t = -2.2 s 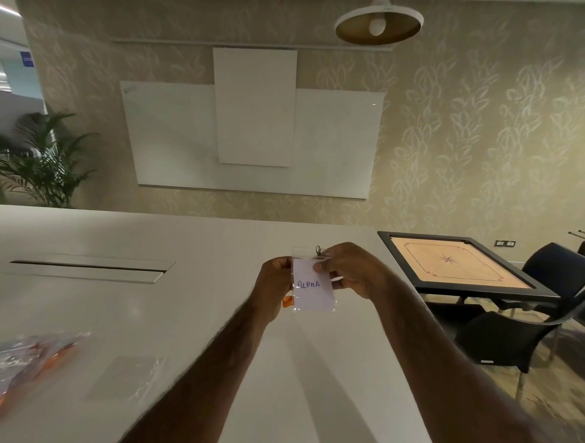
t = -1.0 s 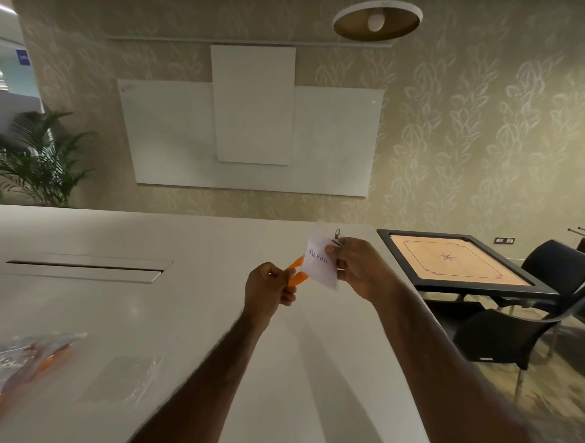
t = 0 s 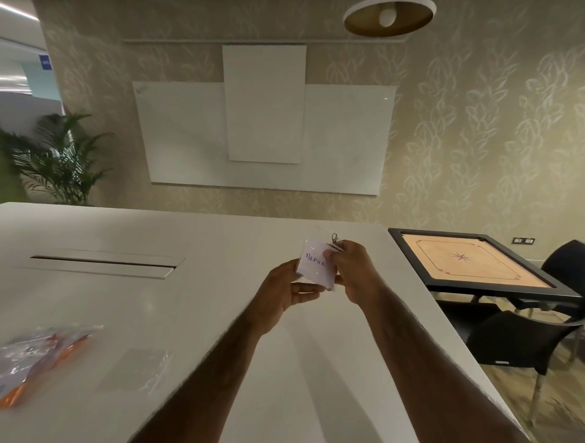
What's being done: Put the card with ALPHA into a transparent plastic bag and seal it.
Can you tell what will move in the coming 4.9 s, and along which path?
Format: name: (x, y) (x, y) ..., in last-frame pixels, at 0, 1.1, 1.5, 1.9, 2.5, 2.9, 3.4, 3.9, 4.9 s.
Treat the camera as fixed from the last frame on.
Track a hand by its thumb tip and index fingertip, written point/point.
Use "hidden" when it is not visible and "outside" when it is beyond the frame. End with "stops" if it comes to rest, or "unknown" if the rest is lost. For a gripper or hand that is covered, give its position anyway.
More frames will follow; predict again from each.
ALPHA card with orange lanyard: (316, 263) (217, 367) (222, 377) (222, 373) (221, 377) stops
small transparent zip bag: (135, 370) (135, 370) (135, 370) (144, 368) (157, 365) (151, 357) (160, 327) (186, 290) (197, 270)
left hand: (295, 264)/(314, 266) (198, 370)/(196, 373) (201, 371)/(187, 387) (163, 356)/(161, 341) (158, 378)/(163, 348) (154, 376)/(147, 371) (146, 324)/(152, 310) (186, 279)/(179, 291) (193, 273)/(191, 268)
right hand: (327, 256)/(324, 254) (218, 351)/(216, 347) (224, 360)/(231, 348) (226, 358)/(238, 343) (179, 351)/(168, 349) (170, 347)/(164, 354) (153, 319)/(153, 322) (189, 291)/(186, 297) (217, 273)/(204, 275)

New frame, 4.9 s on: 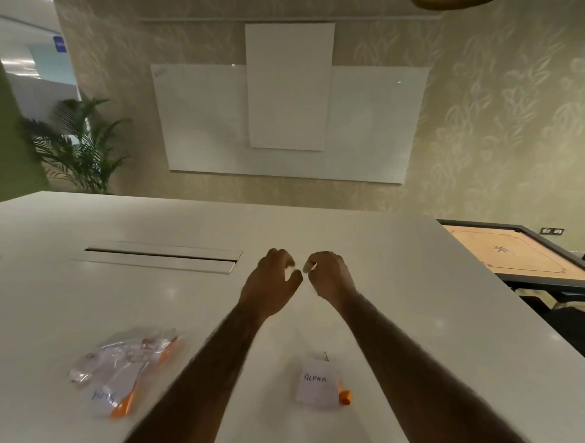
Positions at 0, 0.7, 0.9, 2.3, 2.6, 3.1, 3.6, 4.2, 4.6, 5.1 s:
ALPHA card with orange lanyard: (319, 383) (319, 383) (319, 383) (319, 383) (319, 383) (319, 383) (311, 394) (306, 395) (307, 379) (328, 278)
small transparent zip bag: (299, 269) (294, 280) (296, 283) (291, 284) (292, 287) (293, 290) (293, 299) (293, 301) (292, 301) (287, 293)
left hand: (302, 273)/(294, 267) (305, 303)/(282, 253) (317, 313)/(289, 251) (309, 304)/(291, 244) (322, 310)/(299, 245) (307, 309)/(289, 259) (309, 316)/(289, 263) (305, 318)/(286, 264) (305, 318)/(286, 263) (302, 310)/(276, 258)
right hand: (323, 274)/(308, 275) (323, 276)/(308, 275) (317, 275)/(305, 277) (293, 281)/(291, 283) (290, 286)/(282, 286) (320, 322)/(319, 314) (318, 404)/(316, 352) (313, 405)/(323, 386) (314, 384)/(317, 373) (332, 285)/(332, 281)

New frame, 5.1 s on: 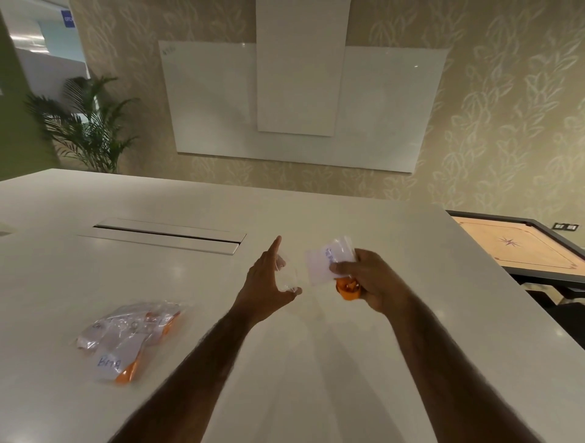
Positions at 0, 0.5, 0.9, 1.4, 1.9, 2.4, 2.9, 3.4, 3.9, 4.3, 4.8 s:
ALPHA card with orange lanyard: (329, 261) (307, 251) (307, 256) (309, 251) (321, 244) (322, 242) (331, 243) (319, 246) (317, 254) (317, 261) (314, 265)
small transparent zip bag: (287, 274) (291, 269) (294, 270) (298, 261) (301, 264) (296, 250) (291, 245) (302, 256) (302, 264) (307, 269) (306, 269)
left hand: (302, 292)/(278, 239) (309, 289)/(282, 235) (316, 288)/(293, 236) (326, 284)/(297, 219) (326, 285)/(303, 224) (310, 263)/(305, 276) (309, 265)/(302, 277) (311, 264)/(308, 265) (330, 289)/(306, 239) (326, 290)/(312, 249) (326, 290)/(313, 262)
right hand: (332, 267)/(333, 264) (311, 257)/(321, 253) (309, 260)/(317, 252) (310, 253)/(317, 245) (321, 247)/(329, 238) (323, 245)/(330, 239) (332, 248)/(336, 249) (320, 241)/(322, 252) (327, 238)/(331, 246) (318, 250)/(328, 257) (321, 251)/(323, 255)

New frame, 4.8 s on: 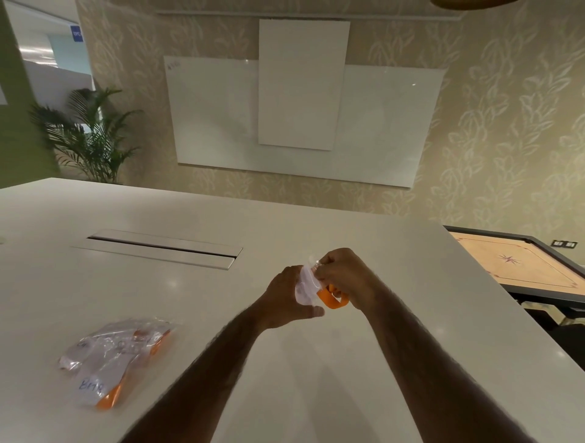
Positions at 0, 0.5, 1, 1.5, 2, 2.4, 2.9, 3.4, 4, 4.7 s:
ALPHA card with orange lanyard: (309, 286) (308, 291) (308, 288) (306, 280) (307, 274) (310, 280) (313, 277) (311, 273) (313, 277) (313, 279)
small transparent zip bag: (302, 289) (302, 290) (303, 286) (300, 277) (298, 278) (303, 279) (310, 276) (310, 274) (312, 278) (312, 279)
left hand: (321, 311)/(309, 281) (323, 312)/(312, 285) (320, 306)/(312, 280) (324, 298)/(306, 241) (326, 304)/(306, 239) (329, 303)/(305, 234) (337, 299)/(310, 230) (338, 293)/(309, 228) (340, 303)/(309, 230) (339, 300)/(316, 255)
right hand: (317, 270)/(319, 274) (309, 278)/(315, 282) (310, 282)/(310, 284) (301, 268)/(305, 284) (307, 264)/(315, 264) (305, 277)/(311, 277) (315, 281)/(316, 285) (312, 286)/(310, 287) (311, 269)/(309, 272) (314, 272)/(314, 274)

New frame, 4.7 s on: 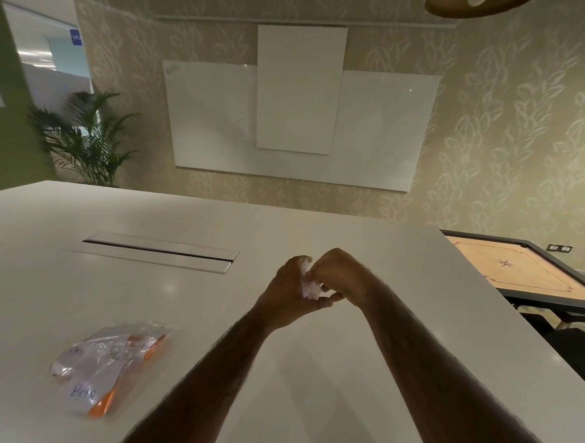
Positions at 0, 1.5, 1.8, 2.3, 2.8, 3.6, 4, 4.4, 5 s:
ALPHA card with orange lanyard: (309, 283) (304, 303) (315, 299) (319, 294) (307, 314) (307, 312) (331, 298) (322, 303) (327, 309)
small transparent zip bag: (308, 283) (304, 303) (315, 299) (319, 294) (307, 312) (307, 311) (331, 298) (322, 303) (327, 309)
left hand: (336, 305)/(313, 260) (309, 263)/(301, 275) (313, 276)/(310, 280) (306, 267)/(308, 273) (305, 269)/(298, 271) (305, 267)/(305, 270) (309, 273)/(303, 280) (311, 277)/(308, 280) (312, 276)/(313, 277)
right hand: (310, 277)/(310, 279) (320, 279)/(326, 285) (326, 268)/(327, 274) (322, 266)/(320, 269) (324, 285)/(328, 289) (323, 283)/(321, 272) (328, 268)/(325, 256) (328, 270)/(328, 263) (328, 273)/(331, 276)

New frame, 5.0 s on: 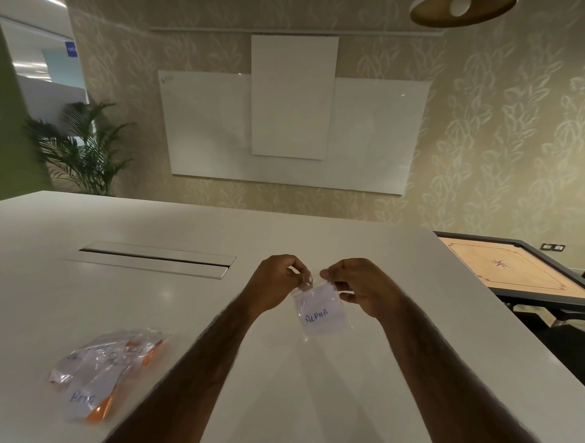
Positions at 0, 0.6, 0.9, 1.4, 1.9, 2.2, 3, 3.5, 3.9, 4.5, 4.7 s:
ALPHA card with orange lanyard: (320, 310) (321, 316) (318, 312) (318, 309) (329, 309) (328, 310) (318, 322) (321, 322) (320, 318) (308, 305) (301, 300)
small transparent zip bag: (320, 310) (322, 316) (318, 312) (318, 309) (329, 309) (330, 312) (318, 322) (321, 320) (320, 316) (308, 303) (301, 299)
left hand: (305, 278)/(306, 278) (309, 279)/(308, 274) (314, 277)/(312, 285) (311, 274)/(311, 282) (318, 273)/(315, 283) (320, 276)/(314, 286) (310, 286)/(308, 290) (314, 285)/(306, 290) (296, 280)/(297, 288) (283, 271)/(285, 275) (276, 267)/(280, 273)
right hand: (321, 274)/(324, 277) (321, 284)/(326, 282) (320, 276)/(324, 280) (326, 281)/(325, 281) (326, 275)/(326, 281) (326, 277)/(327, 280) (321, 291)/(324, 294) (327, 289)/(331, 293) (334, 284)/(342, 290) (326, 275)/(327, 279) (322, 274)/(322, 278)

